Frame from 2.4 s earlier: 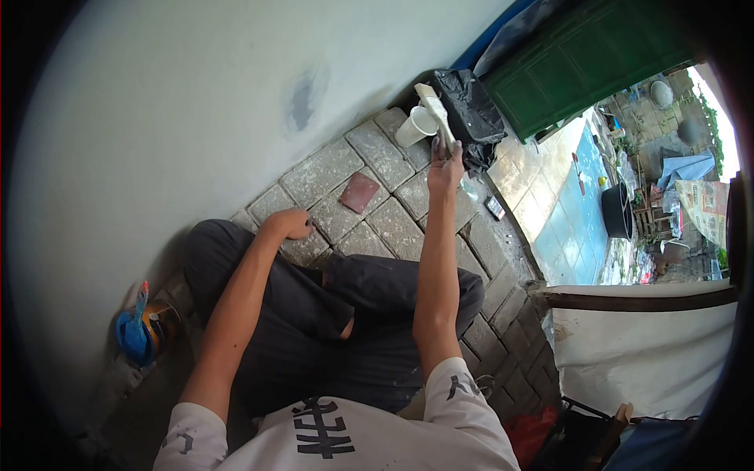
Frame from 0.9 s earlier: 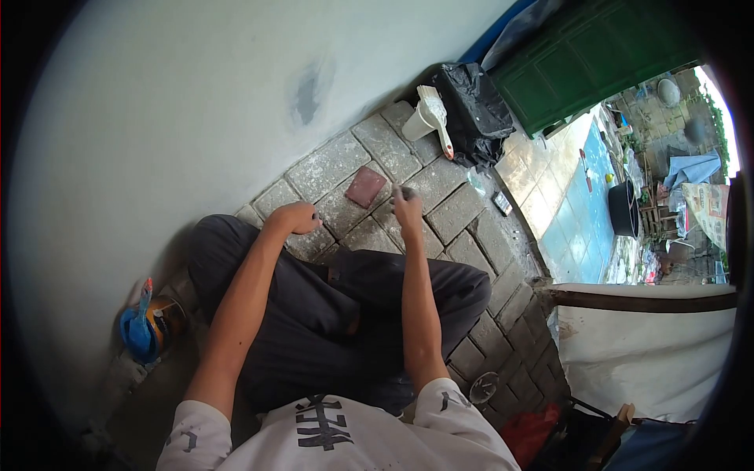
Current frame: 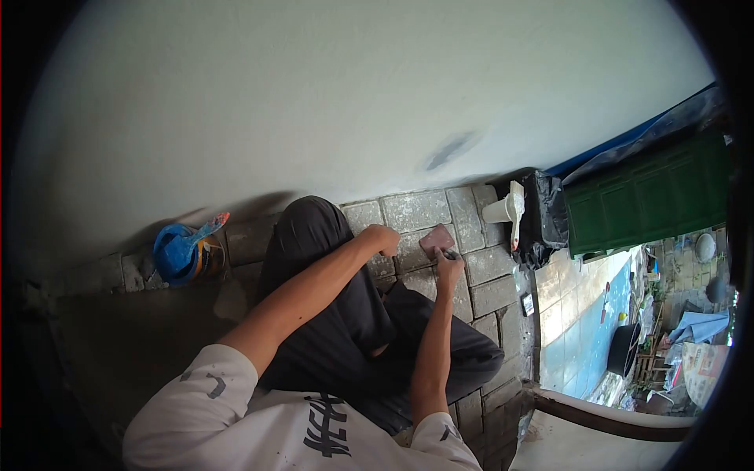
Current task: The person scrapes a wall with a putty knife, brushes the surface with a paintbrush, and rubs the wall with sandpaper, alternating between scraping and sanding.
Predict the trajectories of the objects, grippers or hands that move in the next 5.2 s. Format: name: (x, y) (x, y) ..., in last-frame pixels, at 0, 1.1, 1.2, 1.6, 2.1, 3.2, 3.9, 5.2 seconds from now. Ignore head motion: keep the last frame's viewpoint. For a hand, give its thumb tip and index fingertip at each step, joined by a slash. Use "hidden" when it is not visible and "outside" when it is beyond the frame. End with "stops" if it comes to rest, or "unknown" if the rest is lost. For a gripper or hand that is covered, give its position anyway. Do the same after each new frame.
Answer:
reddish-brown sandpaper: (436, 241) (435, 246) (435, 246) (435, 247) (448, 221) (521, 72) (415, 95) (396, 136)
left hand: (389, 254)/(382, 250) (390, 254)/(391, 251) (389, 254)/(390, 251) (389, 254)/(389, 250) (388, 254)/(386, 249) (394, 254)/(395, 251) (402, 235)/(400, 232) (423, 225)/(421, 222)
right hand: (436, 246)/(445, 251) (428, 248)/(456, 254) (429, 249)/(456, 255) (428, 250)/(454, 254) (457, 224)/(456, 218) (489, 92)/(521, 59) (397, 121)/(421, 87) (379, 160)/(409, 133)

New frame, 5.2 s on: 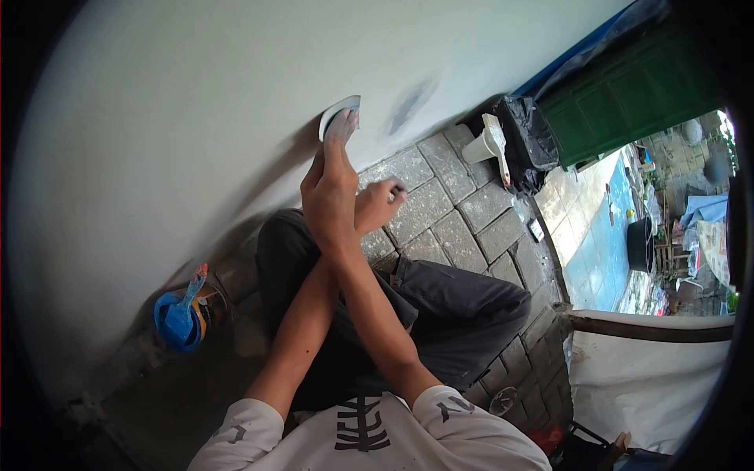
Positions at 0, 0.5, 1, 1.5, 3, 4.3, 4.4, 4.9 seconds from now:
reddish-brown sandpaper: (339, 118) (372, 115) (360, 143) (361, 160) (457, 167) (355, 179) (346, 172) (338, 176)
left hand: (405, 196)/(402, 192) (323, 164)/(333, 167) (316, 163)/(328, 180) (322, 169)/(326, 181) (440, 189)/(331, 126) (322, 199)/(323, 193) (321, 197)/(322, 192) (328, 210)/(331, 204)
right hand: (330, 152)/(353, 110) (365, 138)/(390, 112) (347, 163)/(363, 142) (348, 169)/(363, 153) (451, 162)/(456, 164) (356, 174)/(348, 171) (345, 171)/(345, 165) (329, 176)/(322, 178)

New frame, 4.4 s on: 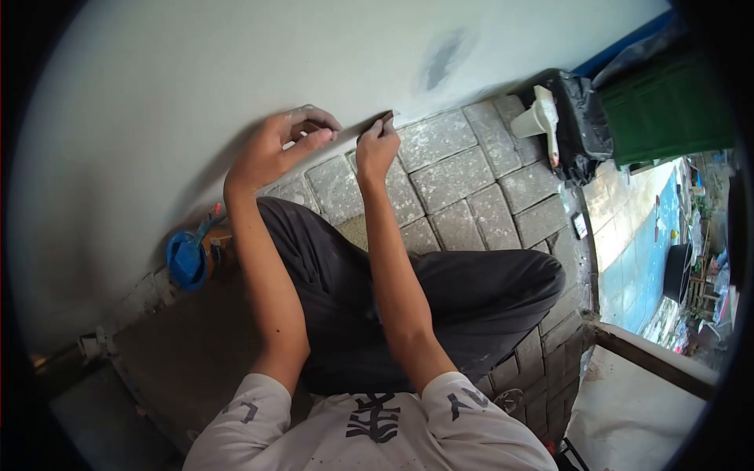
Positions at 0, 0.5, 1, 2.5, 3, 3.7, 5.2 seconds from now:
reddish-brown sandpaper: (378, 125) (369, 128) (353, 134) (336, 156) (338, 152) (342, 141) (340, 144)
left hand: (331, 138)/(336, 134) (338, 153)/(345, 148) (335, 142)/(346, 141) (312, 128)/(329, 124) (313, 123)/(330, 126) (333, 124)/(346, 128) (328, 127)/(342, 129)
right hand: (376, 122)/(378, 117) (359, 127)/(353, 129) (341, 135)/(340, 134) (356, 143)/(340, 142) (345, 142)/(333, 147) (341, 141)/(347, 137) (340, 142)/(328, 141)

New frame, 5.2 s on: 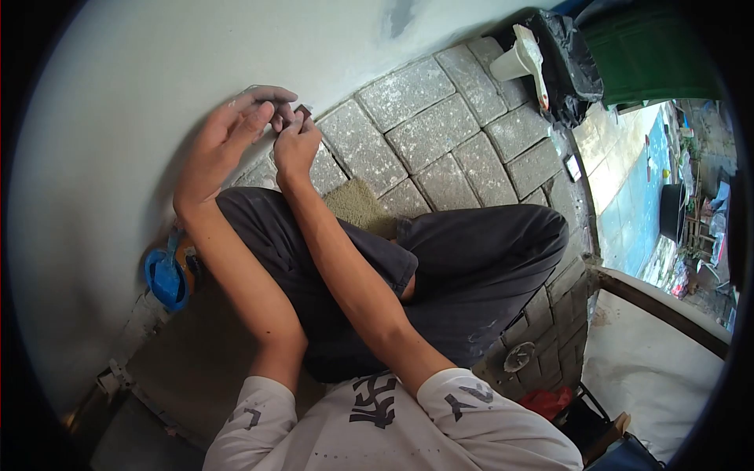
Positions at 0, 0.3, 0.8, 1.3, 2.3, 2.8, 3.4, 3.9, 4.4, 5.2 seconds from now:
reddish-brown sandpaper: (299, 115) (310, 108) (303, 105) (308, 110) (306, 104) (304, 107) (307, 105) (309, 112) (308, 111) (340, 119)
left hand: (270, 103)/(290, 101) (263, 109)/(284, 106) (264, 107)/(284, 103) (262, 115)/(278, 111) (267, 108)/(288, 103) (265, 108)/(285, 105) (266, 112)/(287, 105) (257, 111)/(278, 104) (258, 114)/(278, 107) (255, 109)/(271, 106)
right hand: (299, 113)/(286, 115) (311, 105)/(297, 107) (301, 103)/(287, 109) (302, 110)/(293, 112) (301, 107)/(296, 105) (299, 107)/(294, 108) (302, 105)/(294, 109) (304, 109)/(297, 113) (305, 108)/(301, 107) (349, 107)/(330, 112)

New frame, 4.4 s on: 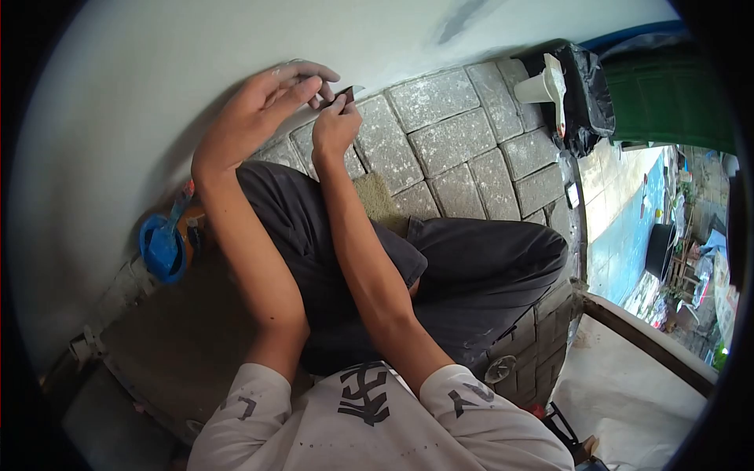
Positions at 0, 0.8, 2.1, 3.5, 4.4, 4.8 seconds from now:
reddish-brown sandpaper: (343, 98) (373, 111) (338, 97) (357, 111) (334, 96) (339, 96)
right hand: (341, 94)/(335, 92) (385, 102)/(364, 103) (341, 95)/(334, 96) (368, 106)/(350, 106) (336, 94)/(325, 100) (341, 97)/(333, 98)

